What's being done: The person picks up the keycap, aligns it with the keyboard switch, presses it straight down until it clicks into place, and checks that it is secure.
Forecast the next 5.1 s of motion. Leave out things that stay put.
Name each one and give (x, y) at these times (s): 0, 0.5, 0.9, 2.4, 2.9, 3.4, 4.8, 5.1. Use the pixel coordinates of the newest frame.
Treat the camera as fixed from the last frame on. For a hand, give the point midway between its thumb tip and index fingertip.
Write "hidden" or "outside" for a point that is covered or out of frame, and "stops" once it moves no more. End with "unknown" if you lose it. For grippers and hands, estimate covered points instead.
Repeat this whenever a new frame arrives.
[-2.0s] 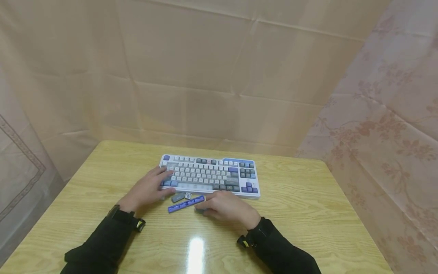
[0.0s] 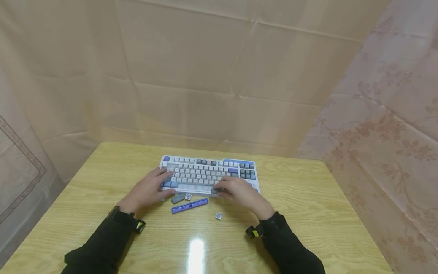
wide grey keycap: (216, 190) (235, 179) stops
right hand: (216, 193) (231, 180) (232, 179) (235, 181) (235, 181) (234, 182) (229, 181) (221, 182)

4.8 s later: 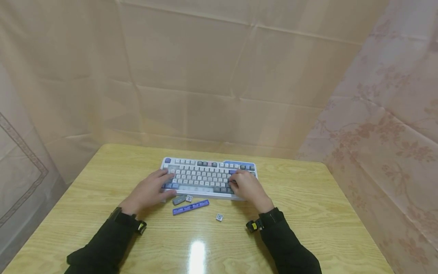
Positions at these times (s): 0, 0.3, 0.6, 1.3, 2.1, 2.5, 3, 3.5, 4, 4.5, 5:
left hand: (176, 184) (179, 182) (186, 191) (186, 215) (185, 213) (183, 211) (186, 210) (187, 206) (188, 205) (189, 211) (187, 208)
right hand: (229, 183) (221, 183) (214, 193) (203, 210) (204, 211) (205, 210) (207, 208) stops

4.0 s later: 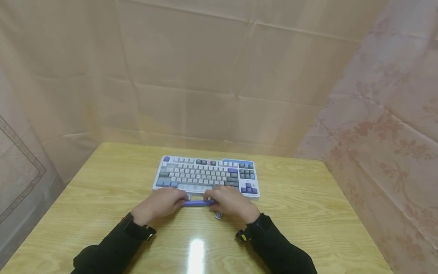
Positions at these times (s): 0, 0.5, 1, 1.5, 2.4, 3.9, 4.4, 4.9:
purple spacebar keycap: (197, 203) (196, 205) (196, 205) (196, 188) stops
left hand: (187, 203) (188, 209) (186, 207) (187, 187) (187, 187) (186, 184) (183, 186) (183, 194)
right hand: (207, 206) (209, 207) (208, 206) (208, 191) (206, 188) (207, 180) (211, 182) (214, 182)

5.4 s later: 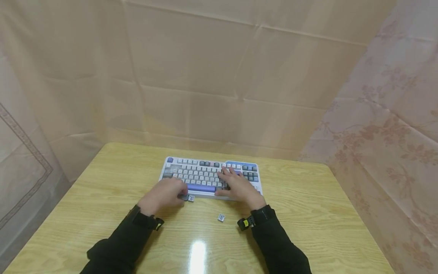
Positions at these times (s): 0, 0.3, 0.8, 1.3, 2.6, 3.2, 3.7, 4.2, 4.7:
wide grey keycap: (183, 197) (184, 198) (185, 199) (185, 200) (167, 176) stops
left hand: (185, 201) (184, 203) (184, 203) (185, 203) (171, 179) (171, 179) stops

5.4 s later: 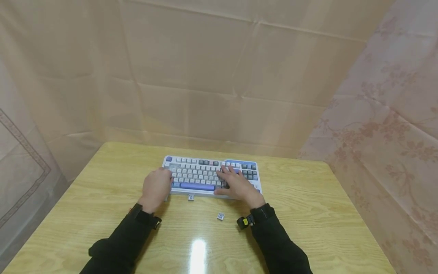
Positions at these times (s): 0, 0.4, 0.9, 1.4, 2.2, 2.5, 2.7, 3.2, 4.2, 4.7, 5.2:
left hand: (172, 180) (171, 181) (171, 181) (172, 180) (198, 197) (196, 204) (196, 204) (191, 204) (188, 210) (190, 205) (190, 203)

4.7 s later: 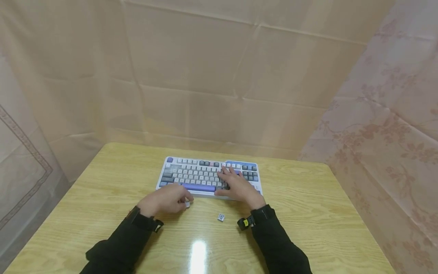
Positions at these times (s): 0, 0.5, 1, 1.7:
small white keycap: (188, 204) (189, 202) (188, 203) (182, 184)
left hand: (190, 205) (191, 204) (190, 207) (186, 190)

